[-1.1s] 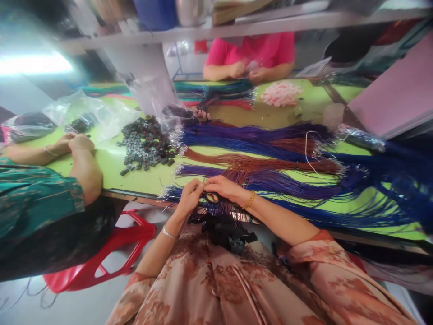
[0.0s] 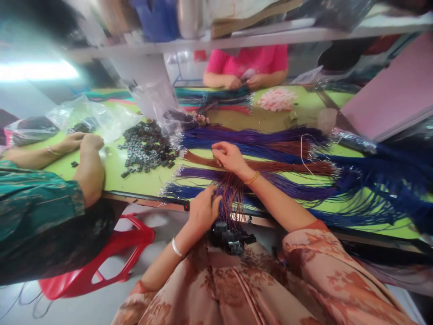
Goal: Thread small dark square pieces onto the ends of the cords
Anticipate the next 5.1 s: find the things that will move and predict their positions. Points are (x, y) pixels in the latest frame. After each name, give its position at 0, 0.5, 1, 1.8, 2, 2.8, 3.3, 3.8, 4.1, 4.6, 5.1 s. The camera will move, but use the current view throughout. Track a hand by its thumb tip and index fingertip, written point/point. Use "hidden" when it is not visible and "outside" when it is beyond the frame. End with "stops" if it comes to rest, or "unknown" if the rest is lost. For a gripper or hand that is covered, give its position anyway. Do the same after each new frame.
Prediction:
small black square connector: hidden hidden hidden hidden hidden (170, 164) (166, 165) (179, 179) (181, 182) (186, 182) (186, 183)
blue cord: hidden hidden hidden hidden hidden (190, 188) (193, 176) (192, 177) (193, 177) (192, 182) (191, 183)
left hand: (219, 196)/(216, 189) (248, 231)/(239, 205) (197, 197)/(204, 190) (198, 196)/(199, 191) (197, 196)/(195, 188) (171, 167)/(174, 165) (169, 168)/(167, 163) (176, 182)/(175, 174) (179, 180)/(179, 174) (184, 181)/(185, 175) (186, 182)/(185, 176)
right hand: (212, 151)/(211, 147) (197, 170)/(194, 172) (203, 212)/(212, 212) (194, 183)/(193, 184) (195, 178)/(192, 175) (192, 189)/(194, 188) (194, 180)/(193, 181) (191, 180)/(192, 181) (192, 179)/(193, 183) (193, 182)/(194, 187) (192, 184)/(195, 188)

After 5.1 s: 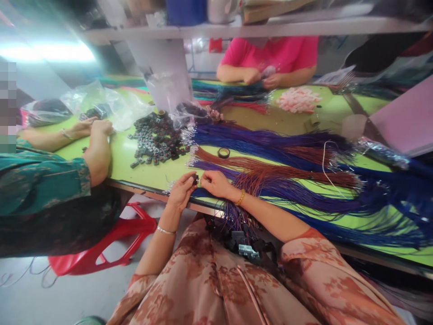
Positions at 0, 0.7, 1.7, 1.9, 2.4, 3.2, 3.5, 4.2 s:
purple cord: hidden hidden hidden (210, 165) (209, 163) (205, 175) (205, 178) (204, 180)
right hand: (201, 181)/(204, 185) (201, 182)/(202, 185) (211, 167)/(212, 169) (212, 166)/(212, 166) (210, 164)/(210, 166) (206, 179)/(206, 179) (206, 182)/(207, 182) (203, 182)/(203, 182)

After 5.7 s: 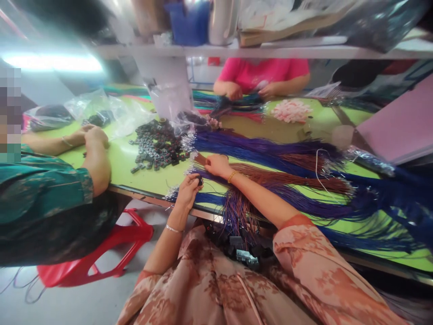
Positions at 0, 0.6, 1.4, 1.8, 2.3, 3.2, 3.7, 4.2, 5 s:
small black square connector: (200, 180) (200, 181) (200, 181) (201, 182) (202, 182) (207, 195) hidden hidden hidden
small black square connector: hidden hidden hidden hidden hidden hidden hidden (160, 166) (152, 175)
brown cord: (206, 163) (195, 151) (206, 179) (205, 181) (205, 182) hidden hidden hidden hidden
left hand: (200, 179)/(198, 176) (200, 181)/(199, 177) (200, 179)/(199, 176) (200, 180)/(199, 176) (201, 180)/(200, 177) (212, 196)/(214, 189) (268, 270)/(269, 240) (159, 170)/(164, 164) (157, 178)/(151, 168)
right hand: (206, 165)/(208, 166) (196, 153)/(195, 153) (207, 180)/(208, 183) (206, 181)/(206, 183) (206, 182)/(205, 183) (208, 169)/(209, 172) (197, 200)/(199, 192) (199, 195)/(200, 194) (202, 189)/(202, 191)

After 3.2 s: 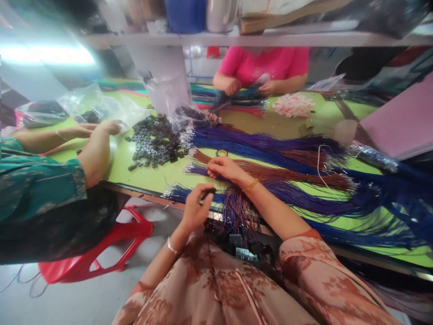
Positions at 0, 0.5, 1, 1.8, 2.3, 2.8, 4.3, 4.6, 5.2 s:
small black square connector: hidden hidden (158, 163) (150, 173) (138, 173) (139, 174) (141, 172) (164, 172) (190, 179)
blue cord: hidden hidden (197, 191) (199, 185) (199, 186) (199, 188) (200, 185) (200, 183) (198, 180)
left hand: (211, 194)/(213, 187) (268, 269)/(269, 239) (157, 167)/(162, 161) (156, 176)/(149, 166) (139, 176)/(136, 170) (139, 177)/(136, 170) (139, 173)/(136, 169) (161, 175)/(160, 166) (190, 180)/(191, 174)
right hand: (207, 167)/(208, 170) (195, 198)/(198, 190) (198, 193)/(199, 192) (200, 187)/(201, 189) (200, 187)/(201, 188) (200, 187)/(201, 189) (201, 187)/(201, 188) (200, 187)/(201, 188) (198, 182)/(201, 186)

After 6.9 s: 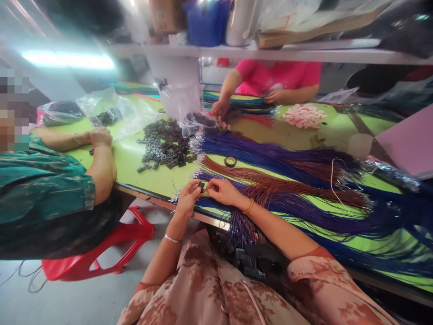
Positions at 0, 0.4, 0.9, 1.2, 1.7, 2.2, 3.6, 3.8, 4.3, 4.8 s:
purple cord: hidden hidden hidden hidden hidden (219, 178) (210, 175) (212, 182) (212, 186) (211, 187)
right hand: (209, 192)/(208, 192) (211, 193)/(210, 195) (208, 197)/(207, 199) (206, 196)/(206, 198) (209, 190)/(209, 194) (220, 179)/(219, 179) (210, 175)/(211, 178) (213, 184)/(213, 185) (212, 190)/(212, 190) (212, 190)/(211, 190)

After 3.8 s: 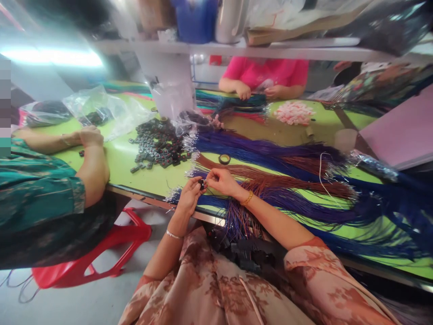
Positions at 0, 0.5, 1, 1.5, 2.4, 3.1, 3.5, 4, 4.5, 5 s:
brown cord: hidden hidden hidden hidden (214, 162) (202, 161) (209, 180) stops
right hand: (208, 182)/(208, 182) (207, 188)/(207, 187) (207, 188)/(206, 188) (206, 188)/(205, 189) (215, 162)/(215, 162) (204, 163)/(204, 165) (209, 183)/(212, 184) (209, 183)/(211, 184) stops

